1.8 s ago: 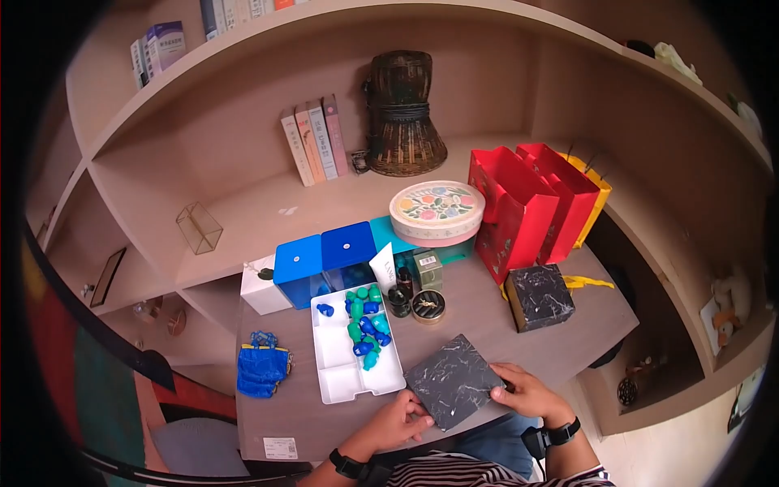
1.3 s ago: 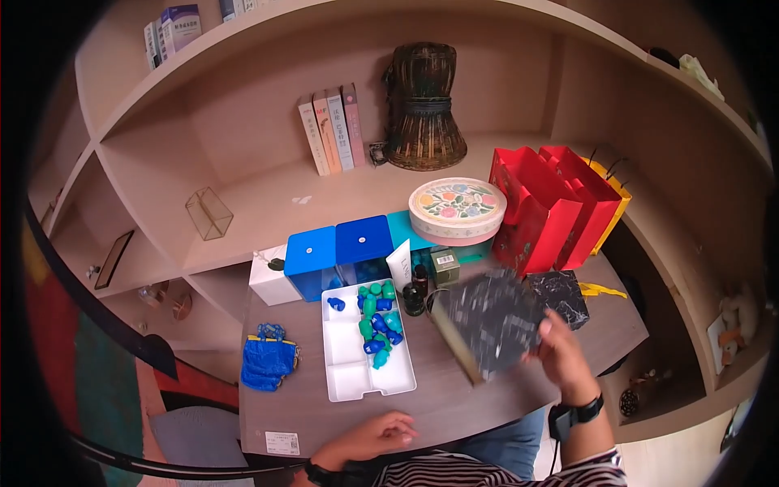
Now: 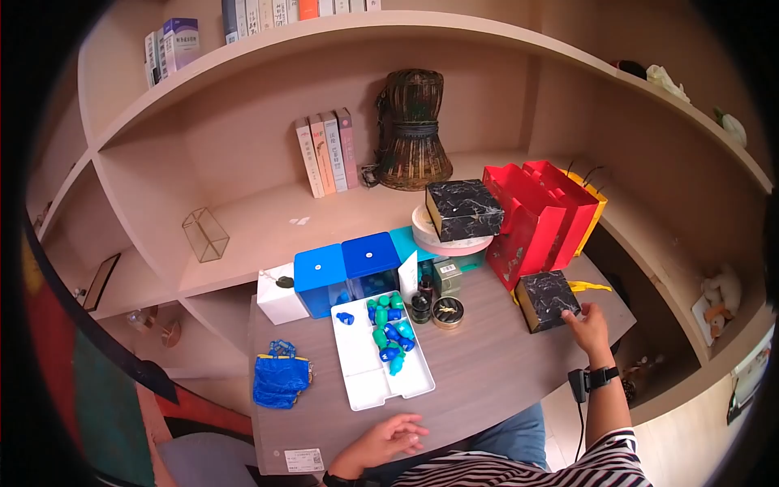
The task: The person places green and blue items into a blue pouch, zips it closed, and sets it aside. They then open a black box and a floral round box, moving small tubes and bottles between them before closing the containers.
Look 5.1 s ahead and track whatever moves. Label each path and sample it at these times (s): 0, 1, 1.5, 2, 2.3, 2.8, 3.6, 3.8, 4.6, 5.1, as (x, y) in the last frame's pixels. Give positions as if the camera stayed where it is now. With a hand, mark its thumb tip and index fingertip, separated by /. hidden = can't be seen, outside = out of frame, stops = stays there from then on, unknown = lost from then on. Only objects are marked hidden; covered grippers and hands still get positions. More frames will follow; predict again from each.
black marble-patterned box: (547, 300) (545, 297) (522, 345) (490, 360) (489, 361) (500, 358) (465, 373) stops
left hand: (414, 436)/(421, 418) (410, 432)/(414, 418) (441, 435)/(442, 417) (474, 408)/(483, 372) (474, 409)/(483, 373) (479, 381)/(482, 350) (394, 414)/(397, 413) (402, 421)/(404, 417) (409, 430)/(410, 417) (408, 430)/(411, 416)
right hand: (566, 314)/(585, 308) (567, 295)/(572, 297) (553, 343)/(556, 335) (518, 369)/(524, 361) (521, 381)/(530, 371) (551, 351)/(524, 368) (498, 385)/(487, 362) (497, 377)/(488, 359) (487, 372)/(478, 352) (476, 365)/(473, 350)

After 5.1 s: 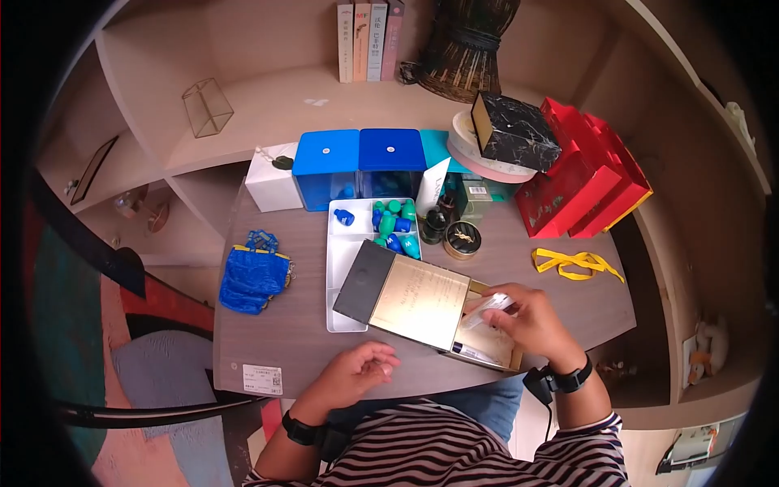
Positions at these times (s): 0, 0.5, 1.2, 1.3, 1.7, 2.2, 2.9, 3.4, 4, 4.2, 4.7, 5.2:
small white and pink tubes: (487, 308) (513, 208) (488, 224) stops
small white tubes with dark caps: (475, 353) (475, 353) (475, 353) (475, 353) (475, 353) (476, 336) (468, 346) (497, 302) (491, 214) (492, 220) (504, 254) (504, 254)
left hand: (386, 369)/(393, 353) (385, 368)/(392, 351) (383, 370)/(391, 352) (383, 369)/(390, 351) (383, 368)/(391, 350) (383, 367)/(390, 350) (383, 367)/(390, 349) (383, 367)/(389, 349) (382, 367)/(388, 350) (381, 367)/(389, 350) (385, 371)/(391, 353) (431, 371)/(414, 329)
right hand: (486, 314)/(486, 295) (511, 206)/(519, 206) (488, 224)/(499, 210) (491, 225)/(502, 210) (498, 303)/(498, 290) (493, 331)/(495, 318) (475, 358)/(473, 340) (502, 323)/(502, 305) (486, 217)/(494, 212) (490, 218)/(500, 209) (521, 266)/(521, 261) (525, 308)/(517, 307)

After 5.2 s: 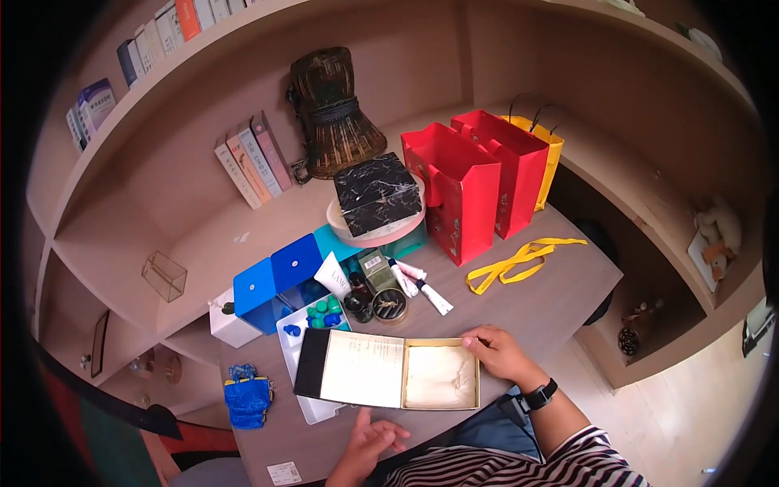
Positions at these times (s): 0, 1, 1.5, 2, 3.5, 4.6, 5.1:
black marble-patterned box: (411, 371) (426, 377) (439, 383) (368, 164) stops
left hand: (393, 430)/(376, 398) (416, 423)/(418, 415) (417, 427)/(421, 417) (414, 432)/(421, 416) (421, 429)/(425, 419) (371, 423)/(373, 416) (239, 388)/(223, 380)
right hand: (465, 341)/(463, 341) (469, 361)/(466, 351) (480, 369)/(473, 357) (411, 140)/(398, 156) (335, 355)/(357, 352) (359, 338)/(379, 344) (360, 340)/(379, 346)

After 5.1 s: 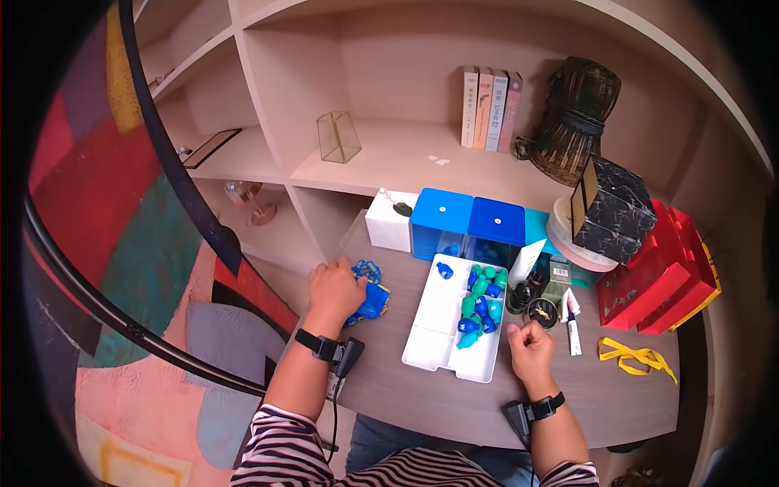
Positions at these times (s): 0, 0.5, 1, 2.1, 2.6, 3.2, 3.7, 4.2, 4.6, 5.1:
blue pouch with yellow zipper: (369, 298) (372, 279) (435, 330) (463, 295) (463, 299) (444, 280) (463, 297) (465, 305) (469, 307) (455, 291)
small green bottle: hidden hidden hidden hidden hidden hidden (463, 340) (486, 307) (474, 306) (457, 287)
left hand: (357, 282)/(345, 264) (362, 249)/(363, 240) (440, 288)/(449, 275) (431, 287)/(433, 277) (433, 289)/(433, 281) (411, 271)/(411, 264) (429, 289)/(431, 280) (443, 304)/(446, 295) (441, 300)/(443, 294) (422, 284)/(423, 278)
right hand: (509, 327)/(519, 343) (512, 325)/(521, 342) (495, 325)/(501, 315) (482, 305)/(486, 297) (484, 307)/(486, 299) (456, 336)/(462, 313) (464, 346)/(464, 326) (481, 319)/(492, 298) (491, 313)/(498, 311) (467, 339)/(475, 310)

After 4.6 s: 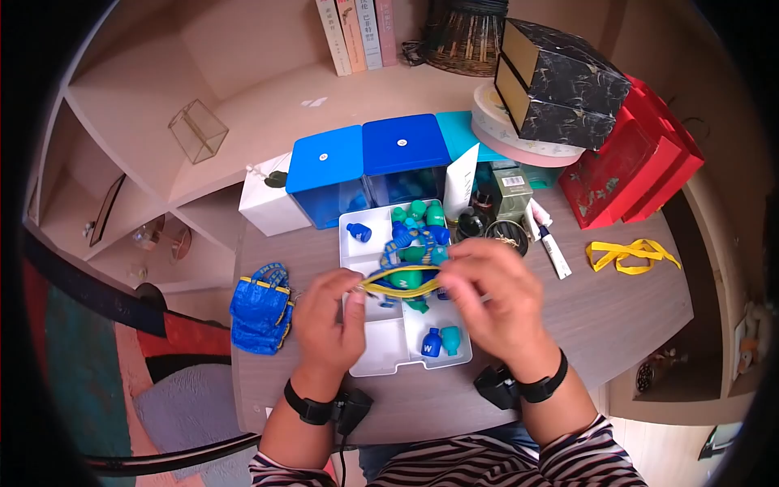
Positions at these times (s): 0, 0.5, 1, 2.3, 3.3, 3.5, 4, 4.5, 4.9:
blue pouch with yellow zipper: (403, 279) (374, 263) (376, 264) (406, 281) (393, 276) (393, 276) (395, 280) stops
small green bottle: (408, 279) (372, 262) (375, 263) hidden hidden hidden hidden hidden hidden
small teal bottle: hidden hidden hidden hidden (429, 318) (430, 311) (395, 278) stops
small blue bottle: hidden hidden hidden (451, 334) (451, 334) (451, 334) (449, 329) (447, 324) (429, 288)
left hand: (358, 290)/(355, 281) (322, 278)/(319, 269) (328, 280)/(323, 269) (376, 301)/(373, 292) (350, 282)/(346, 274) (351, 283)/(347, 275) (361, 289)/(359, 280) (357, 286)/(355, 278) (363, 290)/(361, 282)
right hand: (434, 287)/(444, 280) (421, 315)/(415, 275) (420, 313)/(418, 278) (428, 291)/(430, 282) (435, 322)/(436, 310) (438, 317)/(438, 306) (412, 297)/(419, 286) (456, 335)/(451, 316) (419, 309)/(438, 288)

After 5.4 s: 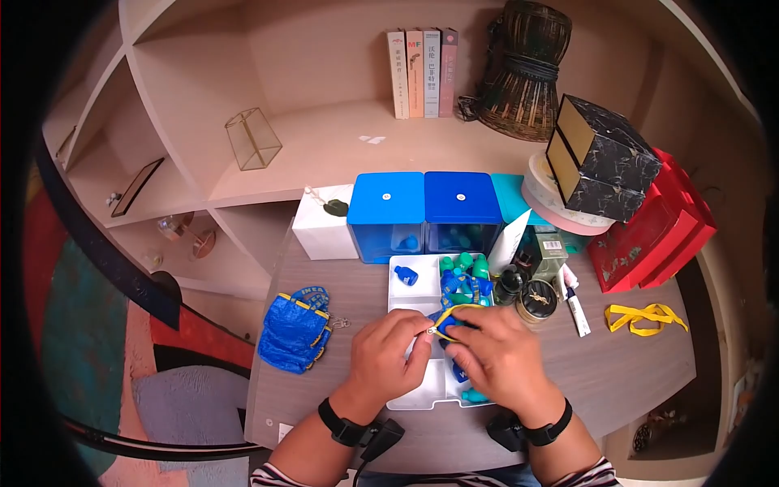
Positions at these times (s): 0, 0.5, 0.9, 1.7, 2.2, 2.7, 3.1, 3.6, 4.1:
blue pouch with yellow zipper: (448, 320) (446, 314) (447, 318) (451, 323) (469, 327) (465, 335) (472, 329) (472, 334) (466, 335)
small teal bottle: (445, 320) (441, 318) (443, 321) (456, 332) (464, 340) (461, 345) hidden hidden hidden
small blue bottle: (459, 371) (459, 371) (464, 373) (458, 318) (462, 323) (459, 327) hidden hidden hidden
left hand: (427, 333)/(427, 326) (406, 320)/(405, 311) (407, 321)/(407, 313) (422, 331)/(423, 325) (424, 331)/(424, 324) (429, 335)/(428, 328) (455, 358)/(446, 346) (451, 358)/(450, 343) (451, 359)/(440, 347)
right hand: (456, 347)/(456, 329) (461, 367)/(473, 356) (460, 380)/(472, 368) (465, 348)/(464, 332) (482, 321)/(489, 308) (486, 332)/(499, 316) (462, 357)/(464, 342) (459, 353)/(468, 343) (456, 358)/(459, 349)

